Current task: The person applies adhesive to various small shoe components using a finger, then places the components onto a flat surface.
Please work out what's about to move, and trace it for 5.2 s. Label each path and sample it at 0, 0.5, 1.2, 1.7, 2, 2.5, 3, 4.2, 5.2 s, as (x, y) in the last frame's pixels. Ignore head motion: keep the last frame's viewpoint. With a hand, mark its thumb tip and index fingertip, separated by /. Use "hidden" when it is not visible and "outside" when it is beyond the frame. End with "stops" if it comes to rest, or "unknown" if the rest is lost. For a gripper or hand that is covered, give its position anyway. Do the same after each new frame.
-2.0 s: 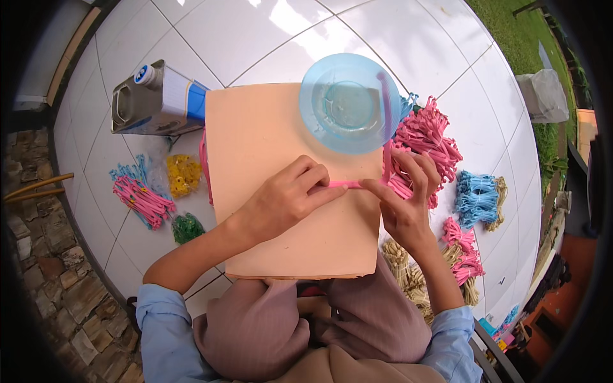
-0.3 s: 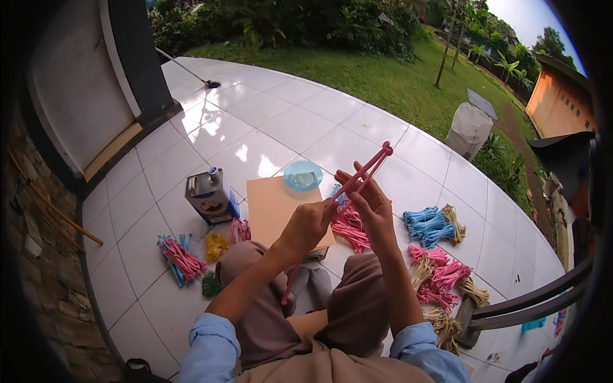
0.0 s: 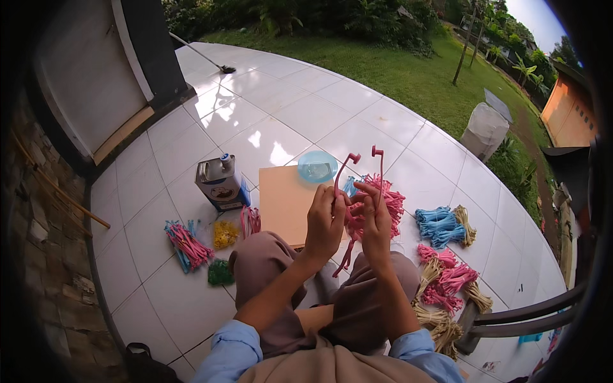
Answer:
pair of pink sandal straps: (356, 203) (368, 192) (351, 200) (340, 198) (339, 198) (339, 199) (339, 201) (364, 205) (207, 215)
left hand: (338, 194)/(343, 198) (311, 170)/(309, 168) (304, 206)/(307, 201) (294, 212)/(306, 207) (291, 211)/(306, 206) (293, 210)/(309, 208) (292, 210)/(311, 207) (304, 209)/(305, 200) (202, 201)/(204, 203)
right hand: (369, 196)/(358, 185) (371, 191)/(369, 172) (357, 197)/(376, 174) (345, 197)/(364, 168) (344, 196)/(361, 168) (345, 199)/(354, 170) (344, 205)/(333, 203) (370, 201)/(387, 176) (235, 222)/(249, 208)

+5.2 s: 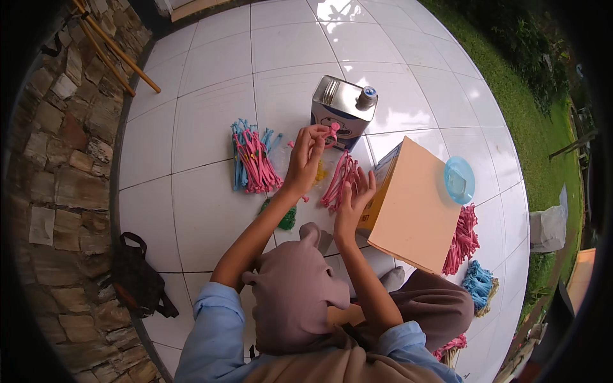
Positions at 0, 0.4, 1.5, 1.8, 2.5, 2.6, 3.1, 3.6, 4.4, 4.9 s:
pair of pink sandal straps: (321, 158) (344, 171) hidden hidden hidden hidden hidden hidden hidden hidden
pair of pink sandal straps: hidden hidden hidden hidden (491, 259) (509, 254) (510, 273) (505, 245) (492, 255) (493, 256)
left hand: (326, 138)/(324, 140) (344, 152)/(342, 152) (433, 249)/(436, 244) (419, 248)/(423, 238) (489, 259)/(488, 247) (506, 256)/(501, 247) (491, 277)/(486, 267) (484, 246)/(482, 242) (487, 255)/(485, 246) (488, 258)/(493, 245)
right hand: (348, 183)/(369, 173) (343, 179)/(360, 172) (446, 266)/(448, 259) (428, 258)/(439, 248) (484, 279)/(488, 279) (499, 280)/(499, 277) (517, 275)/(540, 276) (509, 262)/(525, 249) (503, 262)/(517, 235) (504, 260)/(519, 241)

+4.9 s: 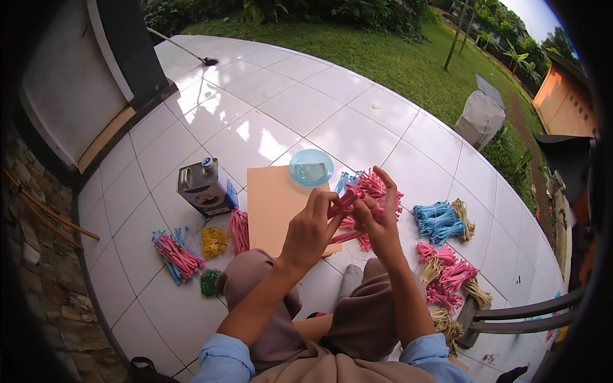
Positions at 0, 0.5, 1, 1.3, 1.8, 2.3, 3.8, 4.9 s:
pair of pink sandal straps: (346, 207) (340, 208) (348, 215) (339, 215) (380, 210) (339, 210) (332, 204) (322, 205)
left hand: (344, 211)/(333, 199) (332, 198)/(321, 196) (345, 196)/(355, 207) (324, 188)/(346, 191) (317, 196)/(319, 194) (290, 220)/(299, 217) (291, 217)/(306, 212) (302, 217)/(307, 211)
right hand: (357, 201)/(374, 171) (349, 210)/(367, 172) (372, 218)/(396, 181) (343, 246)/(355, 201) (386, 205)/(407, 166) (345, 210)/(358, 174) (336, 204)/(350, 175) (325, 191)/(308, 178)

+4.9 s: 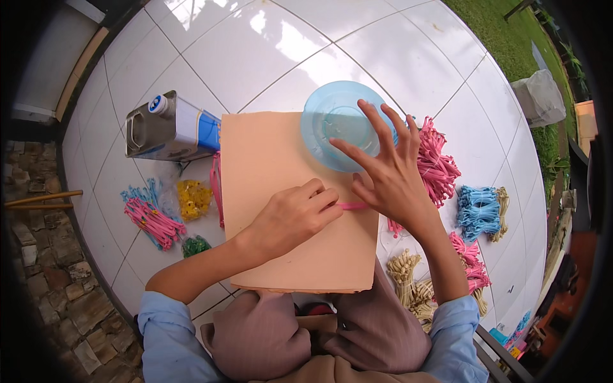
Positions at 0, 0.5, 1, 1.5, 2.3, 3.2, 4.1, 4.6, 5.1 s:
pair of pink sandal straps: (360, 206) (370, 206) (378, 203) (401, 228) outside (483, 313) (381, 194) (377, 196) (375, 196)
left hand: (319, 218)/(332, 209) (321, 218)/(332, 209) (320, 217)/(333, 207) (342, 226)/(356, 225) outside unknown
right hand: (369, 175)/(344, 147) (376, 212)/(365, 191) (385, 211)/(387, 187) (411, 218)/(439, 195) outside/(508, 345) (487, 319)/(520, 250) (383, 210)/(389, 157) (381, 211)/(388, 160) (375, 215)/(386, 181)

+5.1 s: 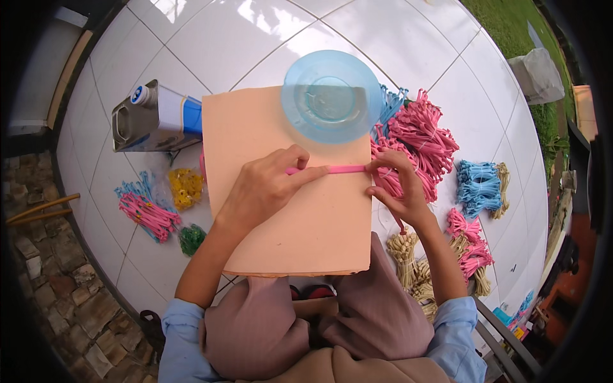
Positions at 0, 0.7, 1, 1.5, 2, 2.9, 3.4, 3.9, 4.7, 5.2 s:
pair of pink sandal straps: (366, 169) (357, 169) (358, 168) (367, 171) (356, 175) (367, 170) (368, 175) (448, 339) (201, 182) (217, 179)
left hand: (304, 183)/(322, 168) (306, 183)/(328, 166) (306, 181)/(326, 167) (305, 179)/(324, 166) (309, 185)/(330, 166) (302, 176)/(326, 165) (308, 178)/(322, 167) (252, 313)/(258, 273) (203, 193)/(200, 183) (197, 195)/(199, 187)
right hand: (368, 191)/(377, 153) (370, 188)/(349, 169) (370, 187)/(351, 170) (365, 168)/(371, 134) (327, 146)/(327, 116) (360, 189)/(355, 169) (382, 175)/(384, 153) (473, 320)/(532, 327) (208, 189)/(217, 174) (216, 203)/(220, 183)

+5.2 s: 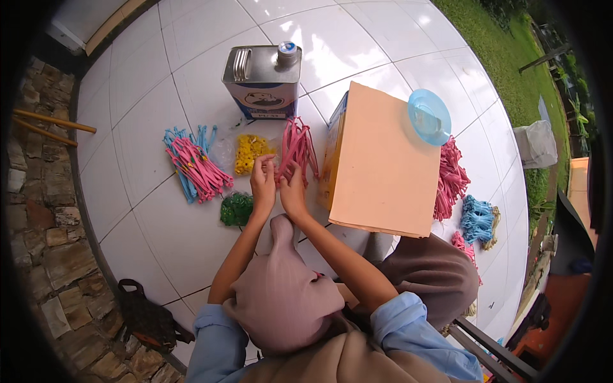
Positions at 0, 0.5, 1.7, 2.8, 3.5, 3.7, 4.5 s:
plastic bag of yellow flower ornaments: (251, 153) (251, 153) (246, 155) (362, 117) (366, 150) (366, 151) (381, 165)
left hand: (271, 161)/(272, 155) (408, 206)/(386, 195) (241, 161)/(228, 149) (346, 89)/(347, 91) (363, 151)/(337, 116) (364, 144)/(345, 105) (448, 173)/(444, 168)
right hand: (284, 174)/(292, 158) (381, 220)/(386, 208) (267, 153)/(283, 141) (436, 115)/(451, 90) (381, 161)/(398, 139) (383, 159)/(401, 136) (459, 177)/(472, 153)

